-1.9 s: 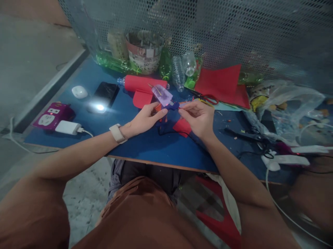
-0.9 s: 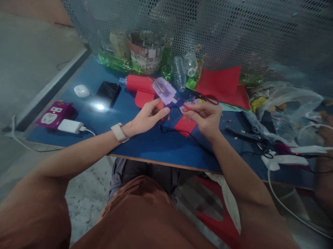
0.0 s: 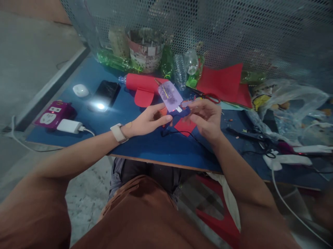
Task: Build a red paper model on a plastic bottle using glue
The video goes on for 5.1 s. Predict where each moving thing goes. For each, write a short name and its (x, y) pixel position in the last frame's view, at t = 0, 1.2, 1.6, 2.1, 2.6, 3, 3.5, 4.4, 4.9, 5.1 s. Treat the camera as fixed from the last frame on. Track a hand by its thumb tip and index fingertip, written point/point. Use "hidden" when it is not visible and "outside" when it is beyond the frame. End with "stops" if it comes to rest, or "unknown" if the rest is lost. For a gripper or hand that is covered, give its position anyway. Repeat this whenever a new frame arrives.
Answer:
blue glue gun with purple paper stuck on: (173, 104) (187, 101) (191, 106) (213, 99) (201, 108) (201, 108) (200, 107) (198, 105) stops
small red paper piece: (185, 126) (185, 126) (185, 126) (185, 126) (189, 126) (190, 121) (163, 118) (161, 118) (157, 120) (156, 122)
left hand: (176, 117)/(174, 117) (172, 115)/(169, 124) (175, 134)/(179, 131) (177, 139)/(183, 133) (178, 143)/(184, 135) (176, 125)/(177, 124) (167, 107)/(165, 109) (165, 108)/(162, 115) (163, 112)/(164, 113) (163, 113)/(163, 114)
right hand: (187, 117)/(187, 108) (196, 106)/(198, 100) (201, 108)/(202, 101) (217, 95)/(222, 94) (205, 105)/(208, 104) (200, 108)/(205, 110) (169, 109)/(172, 109) (165, 109)/(165, 110) (162, 109)/(165, 112) (161, 112)/(165, 112)

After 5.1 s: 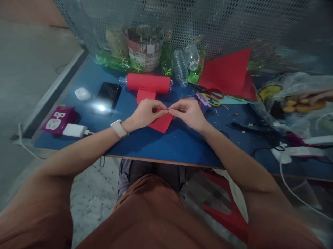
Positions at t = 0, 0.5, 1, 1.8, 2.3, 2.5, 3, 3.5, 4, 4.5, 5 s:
small red paper piece: (162, 122) (163, 124) (164, 124) (164, 125) (163, 125) (163, 126) (162, 119) (166, 117) (171, 120) (167, 119) (164, 119)
left hand: (167, 111)/(166, 113) (168, 115)/(168, 117) (170, 116)/(169, 118) (170, 117)/(170, 118) (170, 118)/(170, 119) (171, 117)/(171, 118) (168, 109)/(169, 110) (171, 108)/(168, 110) (171, 111)/(168, 112) (171, 106)/(162, 116) (168, 109)/(167, 110)
right hand: (165, 111)/(168, 111) (199, 98)/(210, 104) (197, 107)/(211, 104) (204, 114)/(201, 108) (225, 130)/(226, 118) (233, 126)/(239, 119) (184, 85)/(187, 96) (168, 106)/(171, 108) (167, 107)/(169, 108) (164, 110)/(168, 107) (164, 110)/(168, 107)

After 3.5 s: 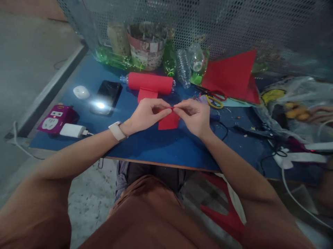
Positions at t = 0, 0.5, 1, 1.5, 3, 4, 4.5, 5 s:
left hand: (173, 110)/(170, 112) (173, 113)/(170, 114) (174, 108)/(164, 117) (170, 111)/(169, 111) (169, 107)/(165, 111) (169, 109)/(168, 110) stops

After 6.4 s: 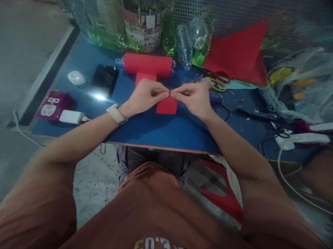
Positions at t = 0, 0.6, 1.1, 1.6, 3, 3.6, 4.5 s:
left hand: (169, 95)/(168, 96) (172, 92)/(165, 99) (172, 93)/(165, 98) (172, 94)/(167, 97) (174, 90)/(163, 98) (171, 91)/(166, 97) (174, 93)/(169, 99)

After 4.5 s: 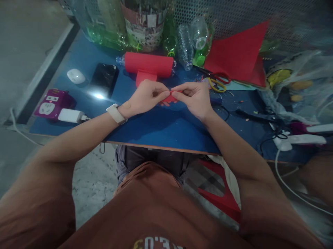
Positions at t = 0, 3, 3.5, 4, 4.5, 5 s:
blue glue gun with purple paper stuck on: (210, 92) hidden (197, 75) (203, 71) (194, 89) (191, 92)
small red paper piece: (169, 98) (167, 94) (166, 91) (165, 88) (163, 83) (164, 84)
scissors with red and yellow handles: (213, 77) hidden (232, 59) (236, 57) (224, 63) (219, 66)
left hand: (174, 93)/(169, 99) (169, 97)/(169, 95) (168, 93)/(166, 91) (168, 90)/(165, 88) (167, 84)/(160, 81) (166, 85)/(163, 82)

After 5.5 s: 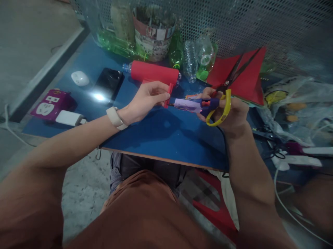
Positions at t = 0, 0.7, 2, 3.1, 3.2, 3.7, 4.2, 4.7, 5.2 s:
blue glue gun with purple paper stuck on: (195, 105) (195, 104) (199, 105) (204, 107) (202, 110) (195, 115) (190, 116) (189, 116) (195, 116)
small red paper piece: (169, 95) (169, 96) (167, 95) (169, 102) (169, 103) (167, 105) (166, 111) (164, 111) (167, 111)
scissors with red and yellow handles: (227, 84) (228, 83) (231, 83) (231, 110) (227, 112) (220, 117) (215, 119) (214, 119) (221, 115)
left hand: (171, 97)/(167, 93) (171, 97)/(168, 94) (169, 98)/(168, 94) (173, 104)/(169, 102) (172, 104)/(169, 102) (168, 108)/(167, 104) (168, 114)/(167, 108) (163, 115)/(166, 110) (163, 114)/(165, 117)
right hand: (216, 101)/(206, 101) (217, 99)/(207, 100) (223, 102)/(206, 102) (192, 117)/(200, 117) (192, 118)/(199, 116) (190, 122)/(200, 112) (185, 123)/(190, 111) (186, 124)/(195, 111) (193, 123)/(201, 110)

